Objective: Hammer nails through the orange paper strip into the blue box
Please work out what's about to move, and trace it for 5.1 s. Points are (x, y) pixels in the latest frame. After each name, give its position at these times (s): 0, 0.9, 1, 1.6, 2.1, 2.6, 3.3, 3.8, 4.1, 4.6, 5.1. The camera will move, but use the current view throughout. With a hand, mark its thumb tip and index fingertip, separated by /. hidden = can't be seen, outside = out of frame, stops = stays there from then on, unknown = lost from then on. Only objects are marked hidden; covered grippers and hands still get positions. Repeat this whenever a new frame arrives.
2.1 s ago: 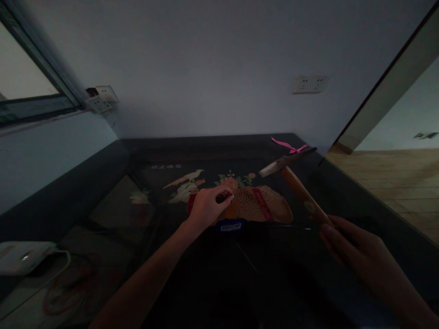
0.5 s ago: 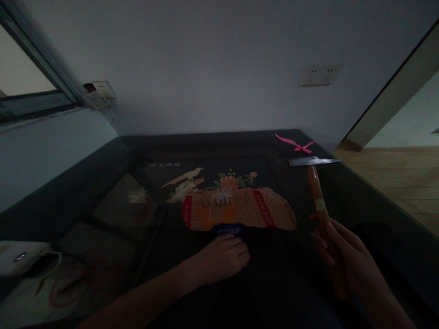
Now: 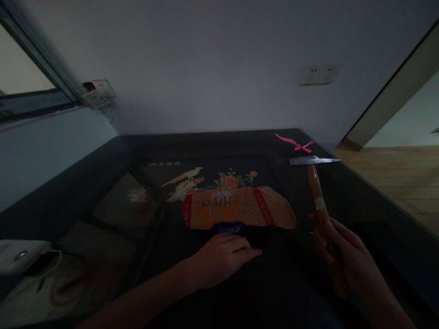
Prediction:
wooden-handled hammer: (318, 195) (317, 195) (316, 195) (313, 196) (314, 195) (317, 181) (288, 195) (285, 203) (290, 201) (301, 193) (332, 190)
thin metal nail: hidden (236, 189) (236, 190) (236, 200) (236, 201) (236, 200) (237, 199) (237, 199) (236, 199) (236, 200) hidden
left hand: (249, 259)/(259, 254) (234, 188)/(235, 187) (234, 190)/(235, 190) (233, 198)/(234, 199) (233, 199)/(234, 199) (234, 199)/(234, 200) (234, 201)/(234, 199) (234, 200)/(234, 199) (234, 201)/(235, 199) (234, 201)/(234, 201) (235, 250)/(247, 247)
right hand: (321, 221)/(311, 218) (320, 221)/(308, 217) (320, 221)/(309, 218) (318, 222)/(308, 221) (317, 221)/(308, 216) (331, 218)/(317, 212) (314, 233)/(305, 223) (314, 237)/(303, 229) (316, 238)/(304, 228) (323, 232)/(314, 227) (329, 213)/(318, 213)

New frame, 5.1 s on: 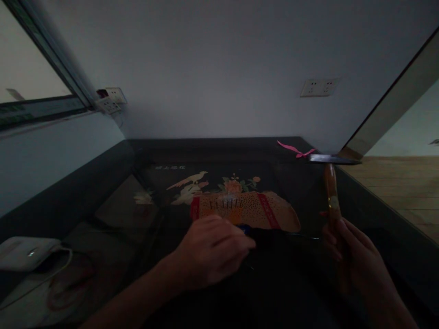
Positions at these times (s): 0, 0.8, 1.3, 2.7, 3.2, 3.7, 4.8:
wooden-handled hammer: (333, 195) (315, 198) (316, 199) (316, 199) (317, 198) (321, 188) (289, 209)
thin metal nail: (249, 267) (249, 267) (252, 268) (248, 197) (247, 200) (247, 203) (247, 204)
left hand: (244, 247)/(255, 246) (237, 259)/(238, 259) (242, 268)/(251, 267) (245, 199)/(248, 197) (244, 200)/(246, 197) (246, 203)/(242, 203) (244, 204)/(238, 202)
right hand: (331, 216)/(320, 216) (317, 220)/(310, 220) (318, 220)/(310, 219) (319, 221)/(310, 220) (319, 221)/(311, 221) (337, 225)/(330, 220) (326, 245)/(316, 236)

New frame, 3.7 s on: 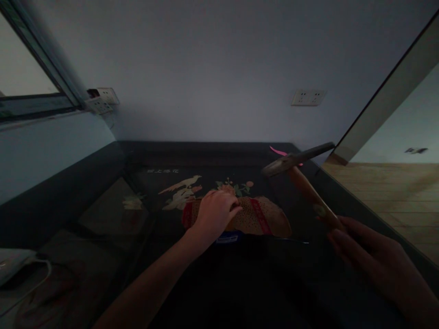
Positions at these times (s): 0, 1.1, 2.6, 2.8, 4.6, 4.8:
wooden-handled hammer: (310, 195) (281, 215) (311, 206) (334, 216) (365, 248) (340, 244)
blue box with orange paper strip nailed on: (235, 220) (235, 220) (235, 220) (235, 220) (236, 213) (253, 202)
left hand: (239, 208)/(236, 208) (238, 209)/(232, 208) (237, 212)/(233, 208) (224, 197)/(222, 190) (221, 231)/(217, 210) (243, 217)/(238, 199)
right hand: (326, 230)/(319, 225) (315, 251)/(306, 242) (335, 254)/(323, 243) (352, 262)/(339, 247) (396, 299)/(390, 287) unknown

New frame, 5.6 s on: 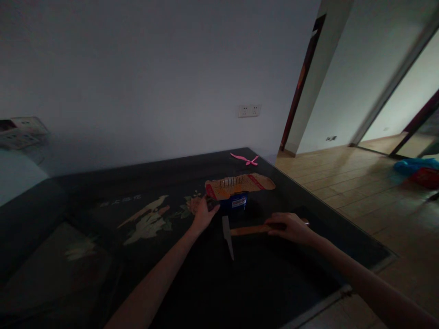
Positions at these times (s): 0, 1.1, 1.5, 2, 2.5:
wooden-handled hammer: (250, 230) (237, 226) (237, 226) (238, 223) (240, 221)
left hand: (220, 206)/(215, 195) (218, 227)/(215, 222) (218, 227)/(216, 223) (218, 226)/(218, 221) (221, 224)/(221, 218)
right hand: (268, 232)/(264, 225) (253, 225)/(250, 219) (254, 223)/(251, 217) (253, 220)/(249, 215) (255, 218)/(251, 214)

